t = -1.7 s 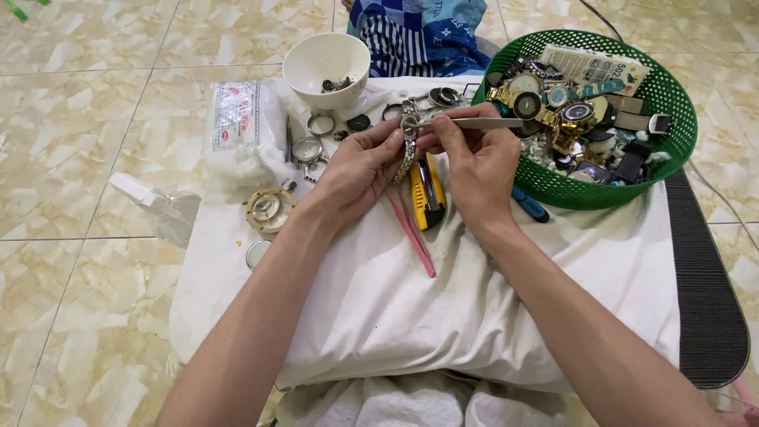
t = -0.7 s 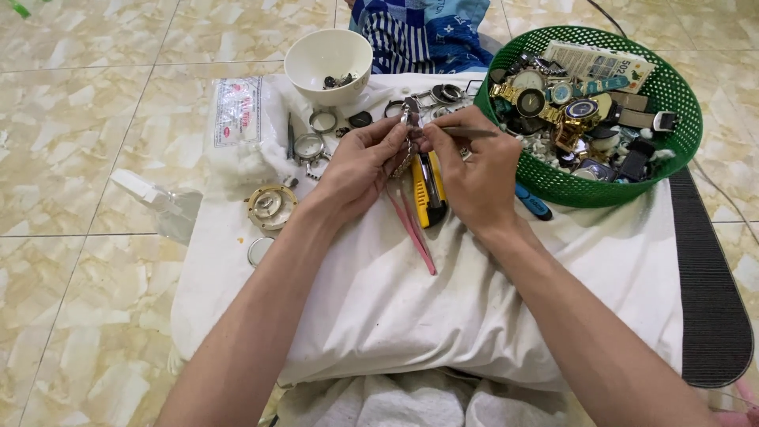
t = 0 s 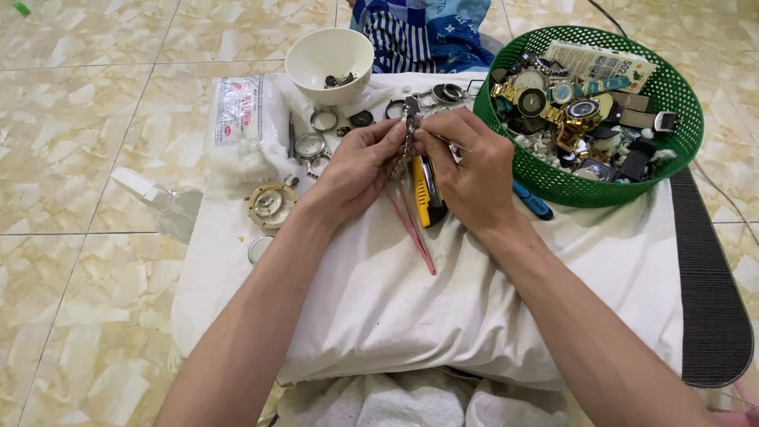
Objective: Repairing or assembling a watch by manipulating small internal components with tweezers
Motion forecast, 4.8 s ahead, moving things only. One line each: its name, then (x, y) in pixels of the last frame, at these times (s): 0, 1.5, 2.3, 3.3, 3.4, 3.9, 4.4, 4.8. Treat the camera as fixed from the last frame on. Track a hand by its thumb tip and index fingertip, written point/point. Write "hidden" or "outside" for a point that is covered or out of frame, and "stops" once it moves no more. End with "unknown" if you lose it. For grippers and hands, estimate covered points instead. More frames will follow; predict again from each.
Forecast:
silver metal tweezers: (444, 140) (471, 118) (472, 118) (469, 119) (469, 121) (472, 116) (464, 128) (462, 129)
right hand: (419, 124)/(417, 130) (437, 110)/(438, 114) (437, 112)/(436, 116) (436, 116)/(438, 115) (434, 116)/(437, 116) (440, 110)/(441, 110) (429, 116)/(427, 118) (425, 122)/(423, 122)

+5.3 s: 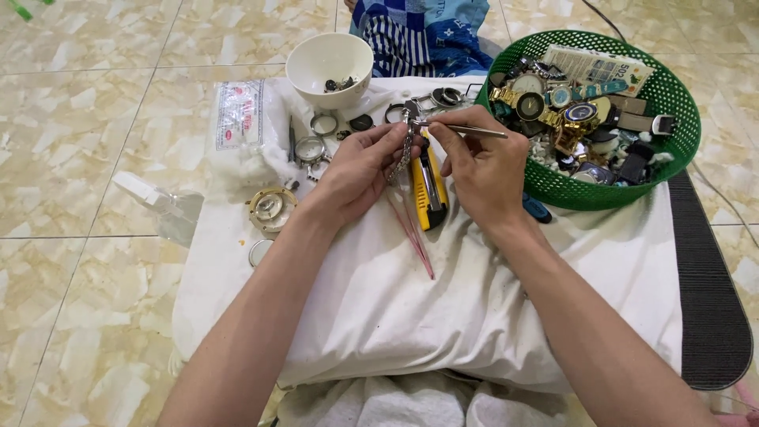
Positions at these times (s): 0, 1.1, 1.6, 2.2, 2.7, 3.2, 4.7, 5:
silver metal tweezers: (465, 129) (475, 120) (475, 121) (472, 122) (472, 121) (468, 123) (474, 121) (480, 119)
left hand: (410, 119)/(416, 122) (412, 123)/(412, 122) (414, 124)/(415, 124) (415, 126)/(422, 125) (411, 122)/(418, 119) (414, 126)/(417, 124) (420, 133)/(419, 124) (407, 124)/(416, 119)
right hand: (429, 122)/(427, 125) (449, 112)/(447, 116) (444, 115)/(444, 122) (441, 114)/(442, 121) (442, 113)/(439, 120) (439, 115)/(438, 121) (447, 110)/(443, 114) (452, 108)/(450, 113)

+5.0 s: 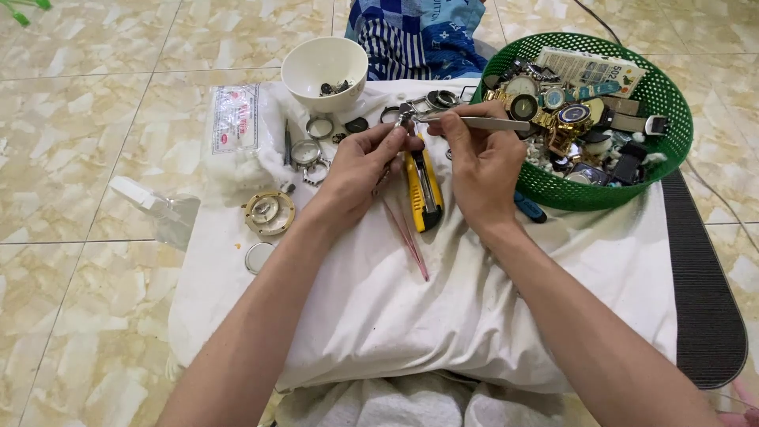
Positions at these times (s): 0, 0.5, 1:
right hand: (446, 112)/(444, 116) (439, 113)/(438, 117) (430, 121)/(431, 123)

